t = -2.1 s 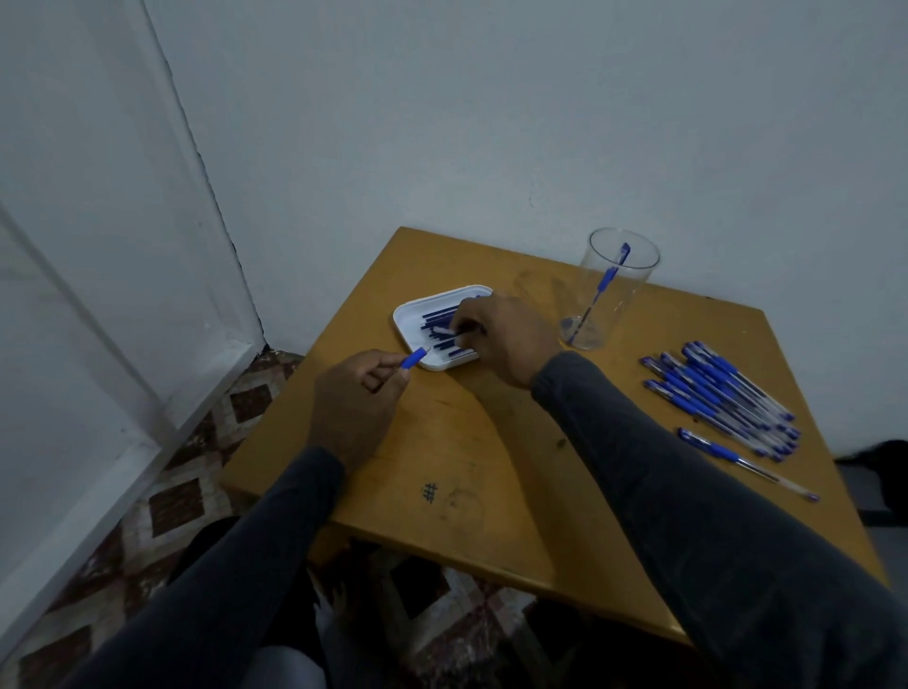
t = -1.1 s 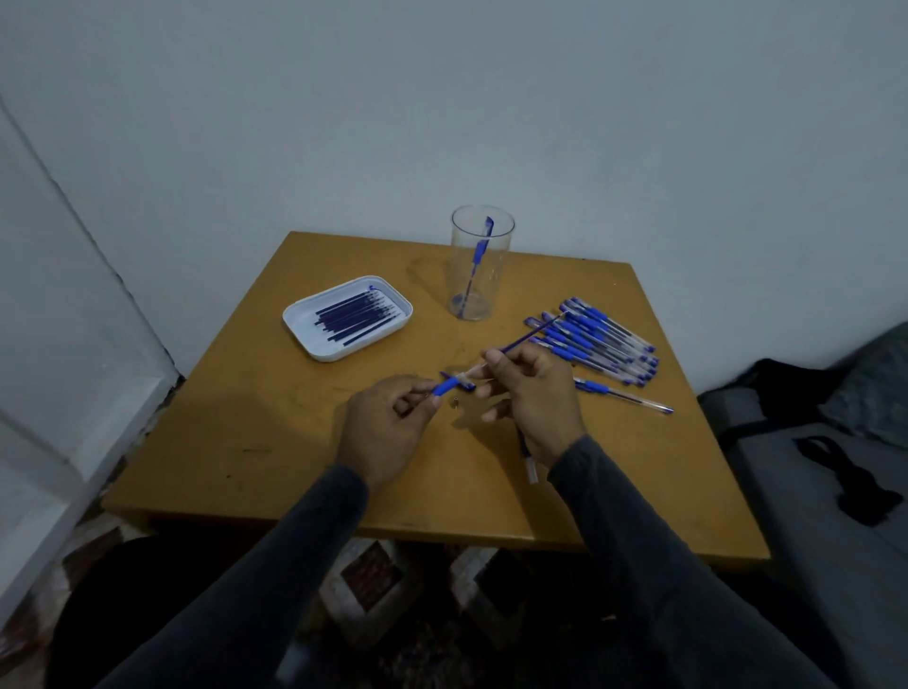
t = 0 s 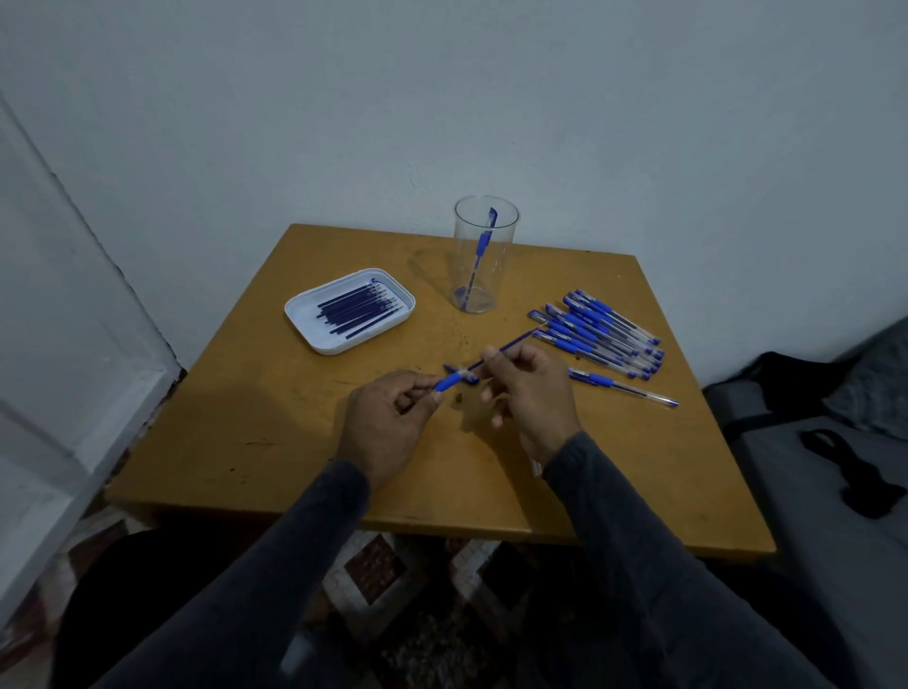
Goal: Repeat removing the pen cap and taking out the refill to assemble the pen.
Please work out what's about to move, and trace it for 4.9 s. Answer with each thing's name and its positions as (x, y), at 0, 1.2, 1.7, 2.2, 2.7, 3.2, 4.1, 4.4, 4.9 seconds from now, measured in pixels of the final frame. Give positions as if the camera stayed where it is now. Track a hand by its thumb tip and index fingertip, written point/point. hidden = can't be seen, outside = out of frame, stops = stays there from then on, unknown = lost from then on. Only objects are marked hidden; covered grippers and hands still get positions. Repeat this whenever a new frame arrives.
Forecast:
clear pen with blue grip: (438, 388) (437, 387) (437, 390) (438, 392) (438, 394) (417, 374) (432, 385) (435, 386) (435, 392)
clear and blue pen cap: (463, 375) (463, 375) (463, 375) (463, 375) (463, 375) (459, 375) (486, 354) (471, 365) (472, 372)
small metal pen tip: (458, 398) (484, 357) (470, 370) (461, 361) (452, 353) (443, 346) (464, 364) hidden hidden
left hand: (437, 393)/(442, 374) (435, 392)/(438, 375) (436, 394)/(441, 377) (438, 395)/(443, 379) (435, 399)/(440, 383) (416, 378)/(418, 362) (431, 391)/(434, 374) (433, 393)/(438, 374) (432, 396)/(439, 381)
right hand: (489, 349)/(485, 362) (490, 357)/(484, 355) (470, 346)/(473, 384) (463, 361)/(466, 375) (464, 369)/(471, 384) (464, 361)/(475, 351) (487, 353)/(479, 330) (473, 363)/(479, 347) (466, 371)/(474, 360)

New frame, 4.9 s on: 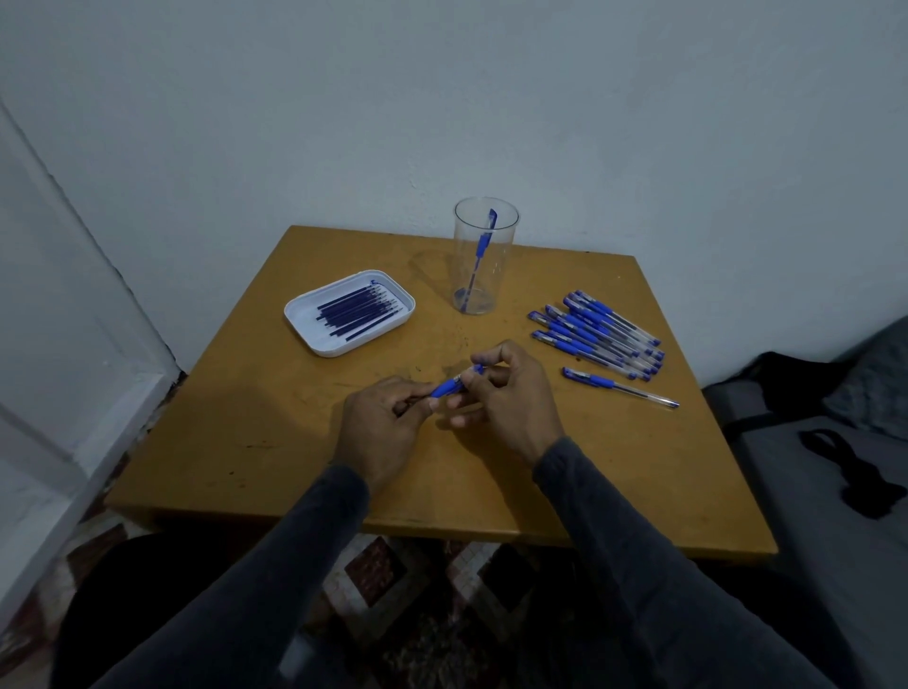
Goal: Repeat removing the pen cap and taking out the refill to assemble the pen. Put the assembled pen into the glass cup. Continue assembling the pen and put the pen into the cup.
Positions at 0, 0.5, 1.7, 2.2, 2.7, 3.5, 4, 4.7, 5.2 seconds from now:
clear pen with blue grip: (436, 393) (501, 252) (479, 263) stops
clear pen with blue grip: (620, 388) (620, 388) (620, 388) (638, 380) (657, 372) (470, 367) (452, 383) (449, 384) (422, 365)
clear and blue pen cap: (472, 374) (541, 206) hidden (506, 233) (506, 233) (506, 233) (506, 233) (506, 233) hidden
clear and blue pen cap: (573, 374) hidden hidden hidden hidden (493, 326) (475, 364) (475, 366) (479, 371)
left hand: (433, 398)/(439, 383) (439, 376)/(438, 346) (468, 349)/(462, 323) (469, 352)/(463, 328) (470, 353)/(464, 328) (455, 340)/(465, 365) (447, 385)/(452, 390) (443, 388)/(459, 392) (418, 368)/(431, 367)
right hand: (467, 373)/(474, 361) (528, 215)/(542, 186) (503, 201)/(496, 208) (570, 361)/(563, 357) (563, 369)/(557, 347) (478, 324)/(482, 321) (460, 363)/(461, 364) (469, 365)/(460, 369) (473, 361)/(480, 354)

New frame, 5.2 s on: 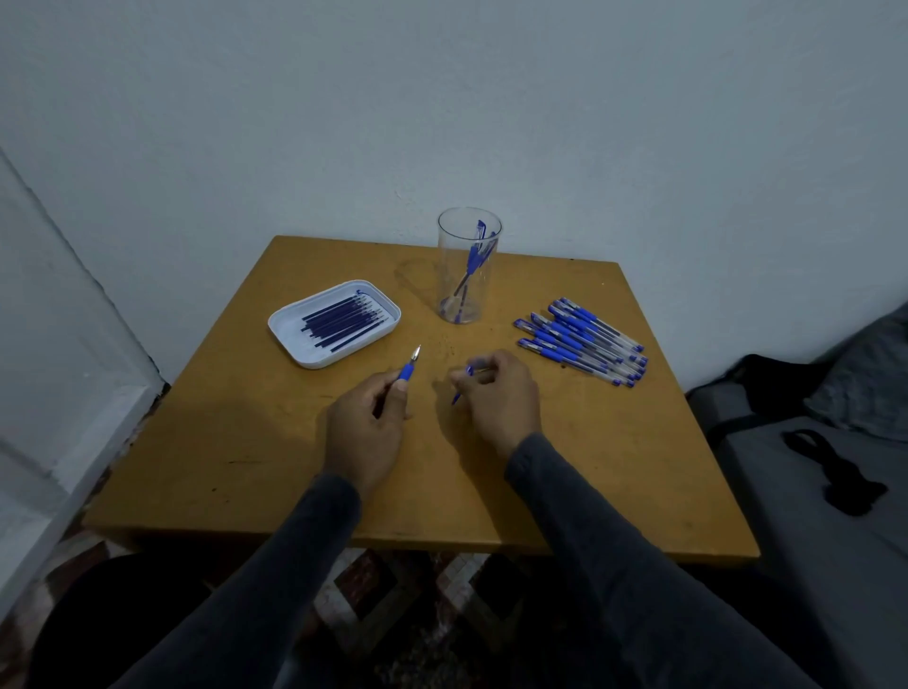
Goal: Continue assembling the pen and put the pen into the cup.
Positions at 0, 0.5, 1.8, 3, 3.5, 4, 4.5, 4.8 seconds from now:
clear pen with blue grip: (402, 379) (417, 397) (423, 405) (414, 397) (421, 394) (418, 392) (421, 398) (425, 399)
thin blue ink refill: hidden hidden hidden hidden hidden (444, 366) (528, 411) (522, 412)
clear and blue pen cap: (464, 381) (448, 394) hidden (444, 387) stops
small metal pen tip: (417, 352) (443, 372) (447, 384) hidden (448, 406) stops
left hand: (403, 379)/(416, 377) (420, 399)/(415, 379) (426, 408)/(424, 390) (418, 398)/(414, 377) (423, 397)/(423, 371) (416, 397)/(418, 372) (420, 401)/(424, 376) (421, 403)/(424, 377)
right hand: (459, 371)/(466, 363) (455, 365)/(459, 370) (448, 379)/(451, 387) (447, 399)/(451, 395) (447, 376)/(436, 379) (450, 366)/(439, 368) (543, 355)/(530, 364) (530, 392)/(524, 412)

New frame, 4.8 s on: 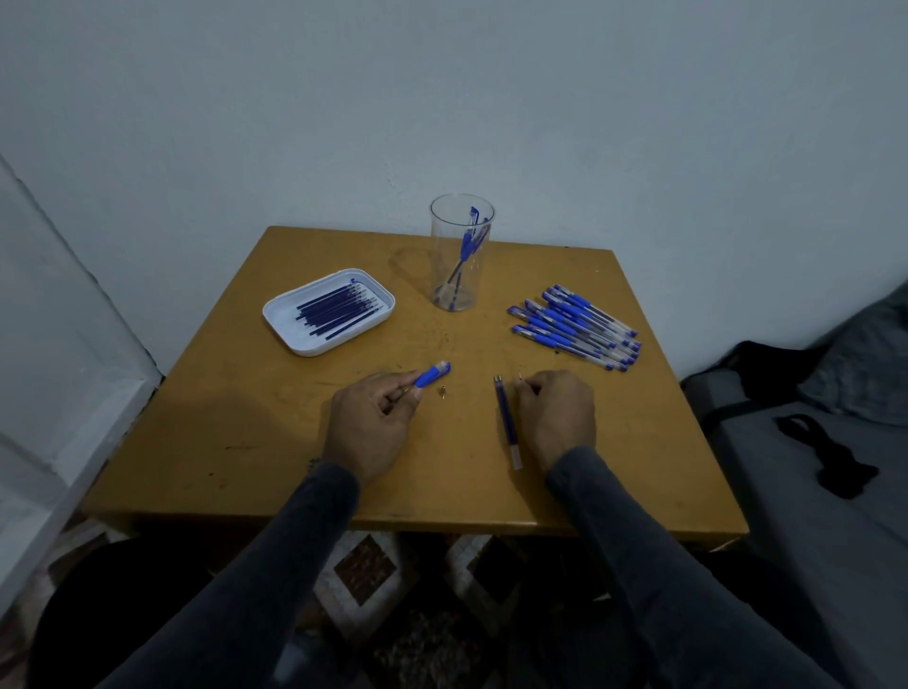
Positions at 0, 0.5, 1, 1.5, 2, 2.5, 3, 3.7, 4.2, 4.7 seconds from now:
clear pen with blue grip: (418, 384) (419, 384) (419, 386) (362, 357) (250, 348) (250, 351) (300, 343) (423, 377) stops
thin blue ink refill: (515, 395) (506, 397) (511, 397) hidden hidden hidden (517, 431) stops
thin blue ink refill: hidden hidden hidden hidden hidden hidden (344, 304) (497, 322) (496, 327) (472, 346)
left hand: (415, 388)/(418, 362) (417, 389)/(420, 366) (417, 388)/(419, 363) (361, 359)/(361, 341) (249, 348)/(249, 333) (249, 352)/(248, 336) (299, 348)/(294, 329) (423, 383)/(429, 362) (423, 390)/(429, 365) (422, 390)/(426, 367)
right hand: (523, 377)/(517, 396) (489, 403)/(507, 391) (500, 394)/(511, 391) (448, 354)/(452, 340) (348, 319)/(335, 316) (333, 327)/(329, 320) (359, 305)/(348, 310) (488, 325)/(480, 338) (481, 330)/(475, 340) (466, 336)/(464, 341)

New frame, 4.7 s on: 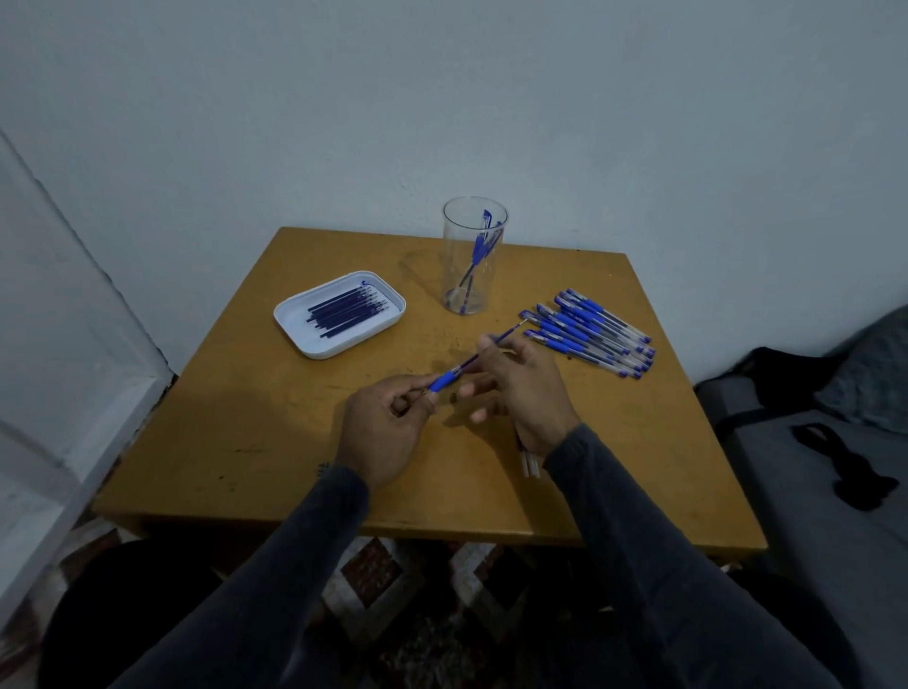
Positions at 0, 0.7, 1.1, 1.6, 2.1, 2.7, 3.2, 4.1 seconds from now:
clear pen with blue grip: (433, 389) (431, 391) (432, 389) (433, 392) (433, 393) (434, 393) (434, 395) (417, 378)
small metal pen tip: hidden hidden (483, 352) (468, 367) hidden hidden hidden (442, 348)
left hand: (433, 396)/(438, 373) (431, 397)/(434, 372) (430, 396)/(433, 371) (434, 399)/(439, 374) (434, 399)/(441, 375) (434, 399)/(441, 375) (433, 400)/(438, 376) (417, 384)/(419, 361)
right hand: (478, 342)/(476, 346) (449, 391)/(451, 380) (489, 355)/(482, 349) (475, 367)/(466, 366) (462, 361)/(466, 379) (464, 366)/(464, 371) (456, 365)/(464, 380) (447, 359)/(451, 357)

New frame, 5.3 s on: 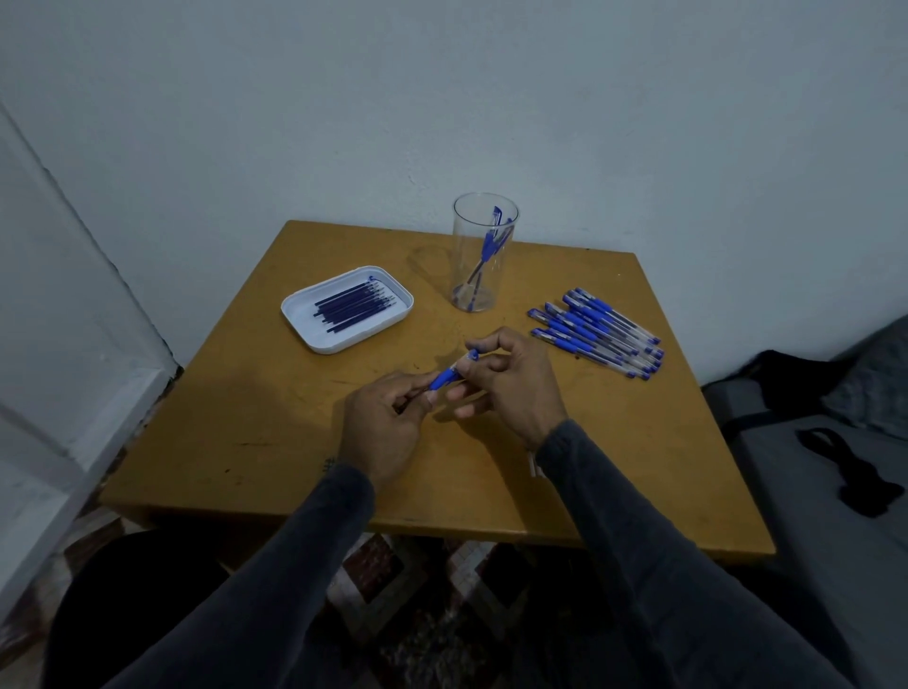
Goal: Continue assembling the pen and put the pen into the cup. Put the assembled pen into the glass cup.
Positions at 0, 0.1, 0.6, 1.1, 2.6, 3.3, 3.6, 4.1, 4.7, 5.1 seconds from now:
clear pen with blue grip: (434, 385) (435, 385) (499, 242) (512, 169) (475, 255) stops
clear pen with blue grip: hidden hidden hidden (585, 350) (603, 357) (546, 345) (457, 372) (448, 385) (443, 393) (444, 395)
clear and blue pen cap: (467, 358) (466, 357) (534, 199) (553, 142) (483, 216) stops
left hand: (430, 394)/(435, 372) (431, 391)/(436, 370) (441, 368)/(435, 334) (458, 352)/(449, 317) (460, 353)/(453, 327) (448, 362)/(447, 354) (441, 332)/(454, 353) (444, 386)/(451, 384) (441, 393)/(453, 392) (440, 393)/(452, 391)
right hand: (463, 362)/(469, 350) (462, 359)/(468, 346) (522, 212)/(536, 182) (544, 154)/(561, 131) (540, 337)/(543, 320) (506, 285)/(512, 298) (479, 330)/(479, 335) (465, 366)/(463, 368) (468, 375)/(460, 378) (469, 374)/(461, 376)

